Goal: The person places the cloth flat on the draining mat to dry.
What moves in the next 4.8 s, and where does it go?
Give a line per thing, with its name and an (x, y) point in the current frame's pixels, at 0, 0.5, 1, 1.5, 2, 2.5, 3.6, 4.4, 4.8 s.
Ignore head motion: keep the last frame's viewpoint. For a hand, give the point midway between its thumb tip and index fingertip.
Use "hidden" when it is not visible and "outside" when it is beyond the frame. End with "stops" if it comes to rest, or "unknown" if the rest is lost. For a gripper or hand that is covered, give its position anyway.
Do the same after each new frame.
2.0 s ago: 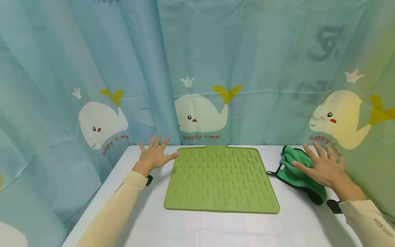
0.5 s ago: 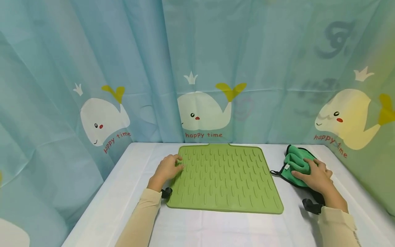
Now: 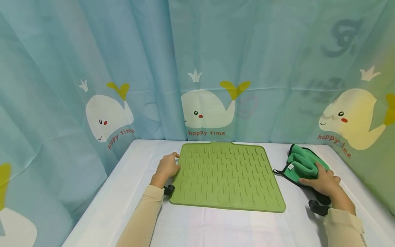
green cloth with black trim: (304, 168) (305, 168) (305, 169) (305, 169) (303, 167) (298, 161) (271, 153) (249, 158) (238, 161)
right hand: (310, 171) (312, 174) (313, 175) (316, 175) (314, 172) (310, 162) (282, 150) (258, 154) (248, 156)

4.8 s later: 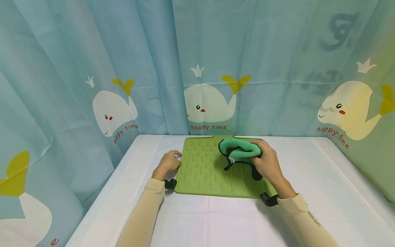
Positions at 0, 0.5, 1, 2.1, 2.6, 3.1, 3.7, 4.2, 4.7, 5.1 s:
green cloth with black trim: (240, 152) (236, 151) (230, 154) stops
left hand: (181, 159) (180, 159) (180, 159) (181, 156) (196, 157) (212, 160) (219, 164) (217, 162) (211, 156) (208, 152)
right hand: (249, 148) (245, 146) (239, 150) (238, 155) (244, 164) (240, 176) (243, 176) (246, 170) (252, 158) (257, 155)

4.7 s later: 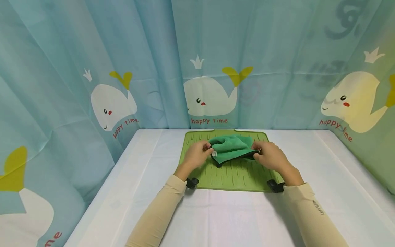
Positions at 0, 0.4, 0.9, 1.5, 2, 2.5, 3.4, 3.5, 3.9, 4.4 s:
left hand: (212, 150) (209, 147) (204, 147) (210, 155) (214, 168) (212, 166) (202, 153) (202, 153) (199, 152) (198, 151)
right hand: (253, 153) (258, 150) (259, 151) (259, 163) (260, 161) (263, 154) (259, 165) (260, 162) (265, 149) (268, 144)

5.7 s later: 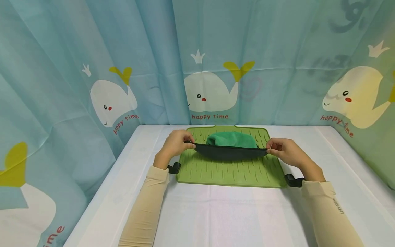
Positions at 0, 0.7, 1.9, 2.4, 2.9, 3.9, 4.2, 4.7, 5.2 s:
green cloth with black trim: (231, 146) (232, 150) (231, 153) (231, 155) (232, 155) stops
left hand: (195, 146) (195, 158) (194, 167) (195, 169) (194, 167) (202, 158) (200, 160) (193, 156) (191, 159)
right hand: (268, 152) (267, 164) (269, 173) (268, 173) (268, 171) (264, 163) (264, 164) (272, 164) (272, 168)

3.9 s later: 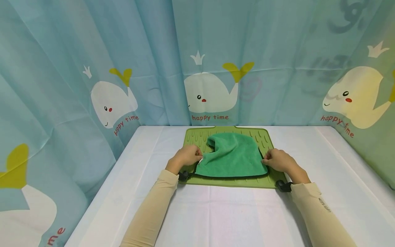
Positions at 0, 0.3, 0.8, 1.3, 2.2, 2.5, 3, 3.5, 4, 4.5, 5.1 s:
left hand: (202, 159) (200, 161) (193, 157) (191, 160) (199, 158) (196, 155) (193, 155) (200, 153) (204, 156) (195, 152) (193, 154)
right hand: (265, 163) (265, 165) (272, 165) (273, 168) (267, 163) (270, 162) (272, 166) (267, 159) (264, 159) (269, 155) (272, 159)

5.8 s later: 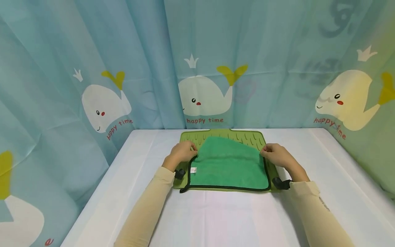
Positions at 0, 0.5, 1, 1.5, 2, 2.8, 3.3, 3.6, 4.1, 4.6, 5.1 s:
left hand: (197, 152) (204, 143) (207, 138) (203, 141) (206, 138) (199, 138) (194, 131) (194, 132) (195, 131) (195, 133) (195, 151)
right hand: (261, 153) (245, 148) (246, 143) (248, 147) (246, 147) (251, 144) (258, 136) (259, 139) (258, 135) (255, 136) (252, 147)

